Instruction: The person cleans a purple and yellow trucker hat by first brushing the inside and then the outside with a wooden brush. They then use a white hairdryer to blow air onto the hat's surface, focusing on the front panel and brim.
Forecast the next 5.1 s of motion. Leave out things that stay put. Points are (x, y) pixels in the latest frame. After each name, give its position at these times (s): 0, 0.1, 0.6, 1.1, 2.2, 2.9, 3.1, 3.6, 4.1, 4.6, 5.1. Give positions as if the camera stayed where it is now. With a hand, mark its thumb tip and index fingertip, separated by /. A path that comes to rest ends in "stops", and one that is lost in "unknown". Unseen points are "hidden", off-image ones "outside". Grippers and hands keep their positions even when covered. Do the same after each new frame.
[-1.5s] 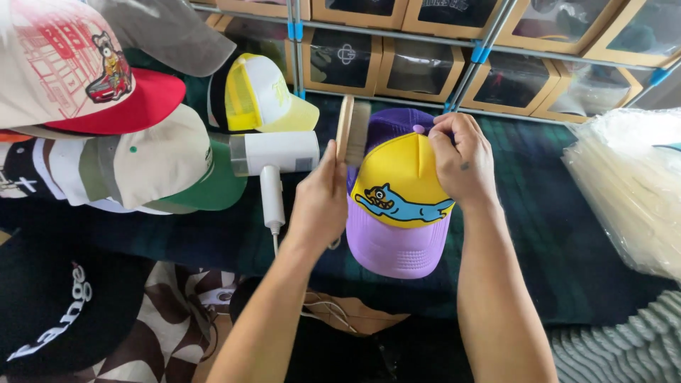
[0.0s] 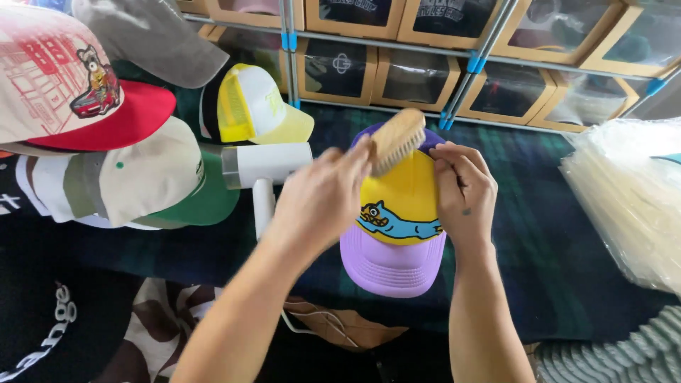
wooden brush: (387, 147) (365, 121) (391, 135) (335, 165) (414, 117) (465, 173) (483, 116) (348, 253) (359, 295) (378, 295) (409, 286)
left hand: (363, 172)/(372, 143) (347, 135)/(350, 135) (365, 150)/(377, 131) (317, 190)/(315, 166) (385, 176)/(365, 146) (351, 235)/(325, 208) (348, 244)/(350, 230) (331, 252)/(354, 249) (302, 274)/(350, 272) (325, 266)/(361, 268) (348, 274)/(375, 272)
right hand: (441, 162)/(429, 153) (438, 163)/(427, 153) (440, 163)/(431, 153) (443, 166)/(431, 155) (445, 153)/(439, 120) (467, 172)/(460, 172) (505, 146)/(496, 143) (387, 282)/(374, 251) (387, 311)/(380, 293) (405, 310)/(404, 291) (428, 303)/(428, 287)

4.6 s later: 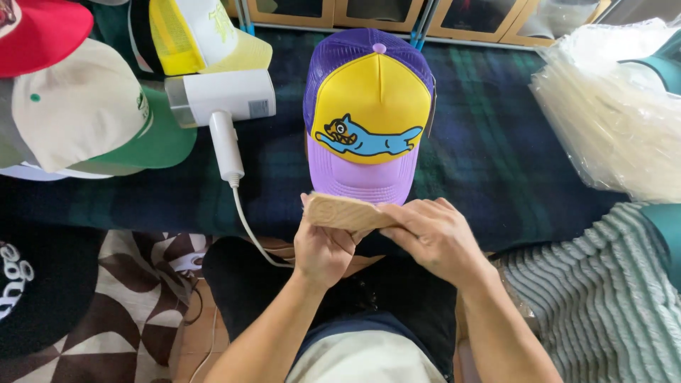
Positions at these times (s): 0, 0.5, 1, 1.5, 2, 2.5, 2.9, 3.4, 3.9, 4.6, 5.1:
wooden brush: (356, 215) (386, 206) (344, 171) (452, 169) (404, 186) (426, 153) (447, 90) (417, 160) (445, 89) (439, 101) (439, 135)
purple and yellow trucker hat: (368, 121) (370, 124) (370, 121) (368, 122) (371, 124) (370, 124) (367, 125) (368, 126) (369, 124) (378, 129) (386, 129)
left hand: (300, 194)/(338, 192) (324, 200)/(351, 195) (330, 206)/(335, 200) (332, 206)/(338, 196) (336, 199)/(344, 190) (338, 199)/(345, 197) (339, 201)/(349, 192) (339, 201)/(347, 192) (342, 200)/(351, 213) (399, 59)/(395, 47) (399, 68)/(384, 39)
right hand: (384, 226)/(382, 209) (406, 221)/(405, 205) (376, 194)/(371, 175) (468, 196)/(472, 183) (427, 200)/(428, 190) (442, 182)/(445, 174) (458, 138)/(457, 131) (426, 198)/(421, 190) (458, 101)/(453, 125) (446, 147)/(450, 120) (447, 159)/(439, 147)

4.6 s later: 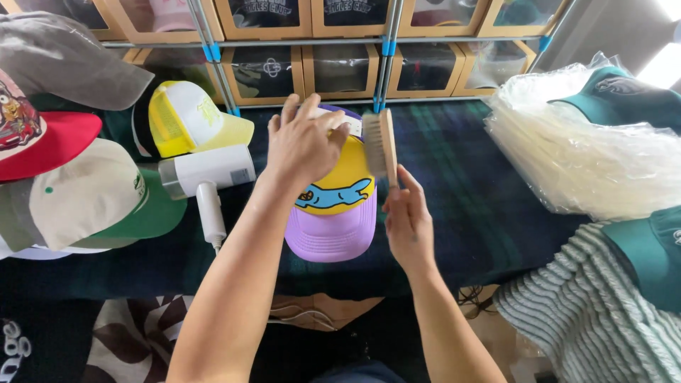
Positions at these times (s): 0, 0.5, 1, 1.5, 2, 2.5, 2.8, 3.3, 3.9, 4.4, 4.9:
wooden brush: (385, 155) (396, 183) (410, 141) (395, 145) (404, 175) (367, 116) (367, 102) (472, 68) (340, 125) (325, 100) (307, 106)
purple and yellow trucker hat: (334, 184) (335, 184) (334, 184) (332, 186) (333, 184) (337, 181) (335, 181) (318, 173) (326, 177) (324, 175) (327, 182)
left hand: (346, 127)/(345, 117) (342, 135)/(332, 113) (341, 134)/(332, 111) (340, 136)/(331, 113) (340, 133)/(330, 111) (341, 134)/(330, 110) (340, 136)/(332, 113) (411, 184)/(409, 170) (325, 144)/(329, 117) (325, 101)/(297, 115) (293, 113)/(293, 124)
right hand: (397, 193)/(398, 170) (405, 203)/(399, 193) (423, 168)/(418, 154) (407, 173)/(401, 160) (414, 200)/(410, 188) (390, 148)/(387, 129) (389, 115)/(384, 116) (464, 98)/(475, 93) (340, 161)/(340, 149) (343, 167)/(343, 153) (351, 129)/(345, 125)

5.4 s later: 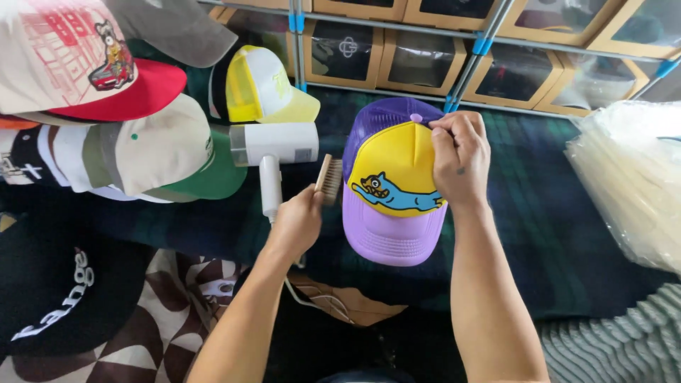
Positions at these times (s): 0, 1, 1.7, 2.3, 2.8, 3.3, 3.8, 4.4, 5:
wooden brush: (326, 183) (321, 222) (376, 244) (464, 118) (470, 143) (506, 194) (510, 202) stops
left hand: (324, 194)/(322, 186) (320, 239)/(311, 220) (351, 244)/(351, 225) (355, 241)/(351, 230) (358, 239)/(351, 232) (331, 193)/(325, 176) (351, 138)/(358, 128) (349, 138)/(361, 131) (278, 165)/(273, 168)
right hand: (439, 132)/(433, 131) (445, 124)/(441, 128) (398, 273)/(401, 245) (480, 143)/(485, 131) (470, 155)/(468, 177) (512, 205)/(511, 217) (468, 157)/(459, 148) (471, 153)/(430, 157) (506, 143)/(466, 141)

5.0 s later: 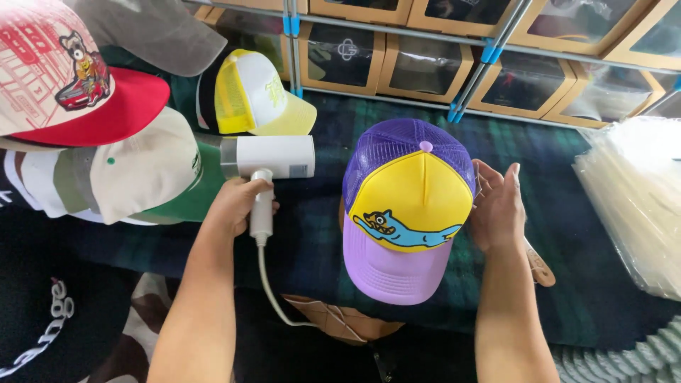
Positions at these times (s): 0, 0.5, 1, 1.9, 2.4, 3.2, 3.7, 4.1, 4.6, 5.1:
purple and yellow trucker hat: (408, 211) (400, 216) (398, 224) (399, 223) (397, 228) (400, 224) (405, 218) stops
white hairdryer: (267, 159) (318, 52) (459, 63) (494, 67) (437, 64) (389, 60) (369, 68) (290, 133) (369, 77) (289, 140)
left hand: (272, 184)/(266, 184) (304, 98)/(290, 74) (415, 73)/(408, 51) (423, 65)/(417, 58) (400, 81)/(382, 55) (361, 78)/(341, 72) (344, 89)/(331, 82) (288, 168)/(284, 161) (333, 118)/(321, 106) (286, 178)/(269, 188)
right hand: (520, 170)/(475, 162) (484, 118)/(442, 127) (457, 138)/(418, 147) (455, 140)/(419, 150) (456, 139)/(415, 151) (462, 138)/(416, 153) (462, 144)/(431, 162) (469, 132)/(437, 167) (460, 146)/(422, 157) (466, 147)/(427, 155)

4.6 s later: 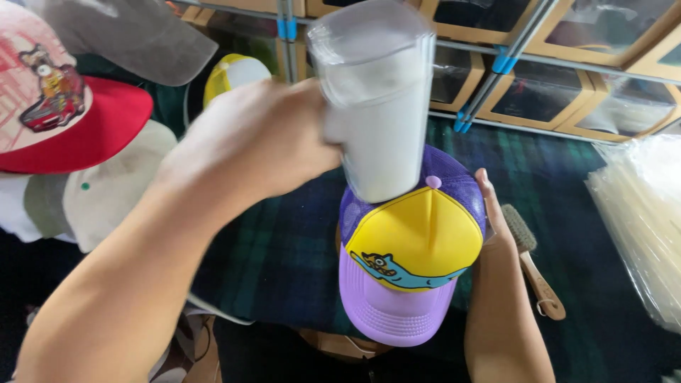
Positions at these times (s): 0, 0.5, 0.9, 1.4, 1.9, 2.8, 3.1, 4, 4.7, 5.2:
white hairdryer: (377, 106) (286, 167) (275, 195) (279, 192) (283, 161) (469, 85) (501, 91) (443, 73) (290, 129) (314, 106)
left hand: (334, 151)/(320, 134) (281, 208)/(263, 217) (287, 226)/(279, 234) (288, 226)/(283, 228) (290, 197)/(288, 203) (429, 107)/(412, 89) (464, 99)/(451, 80) (413, 94)/(393, 80) (283, 173)/(253, 164) (301, 157)/(273, 145)
right hand: (474, 174)/(430, 181) (479, 171)/(436, 176) (473, 165)/(429, 180) (482, 163)/(430, 183) (485, 151)/(431, 188) (477, 164)/(417, 173) (478, 166)/(422, 163) (486, 157)/(427, 181) (482, 154)/(433, 184) (477, 169)/(420, 176)

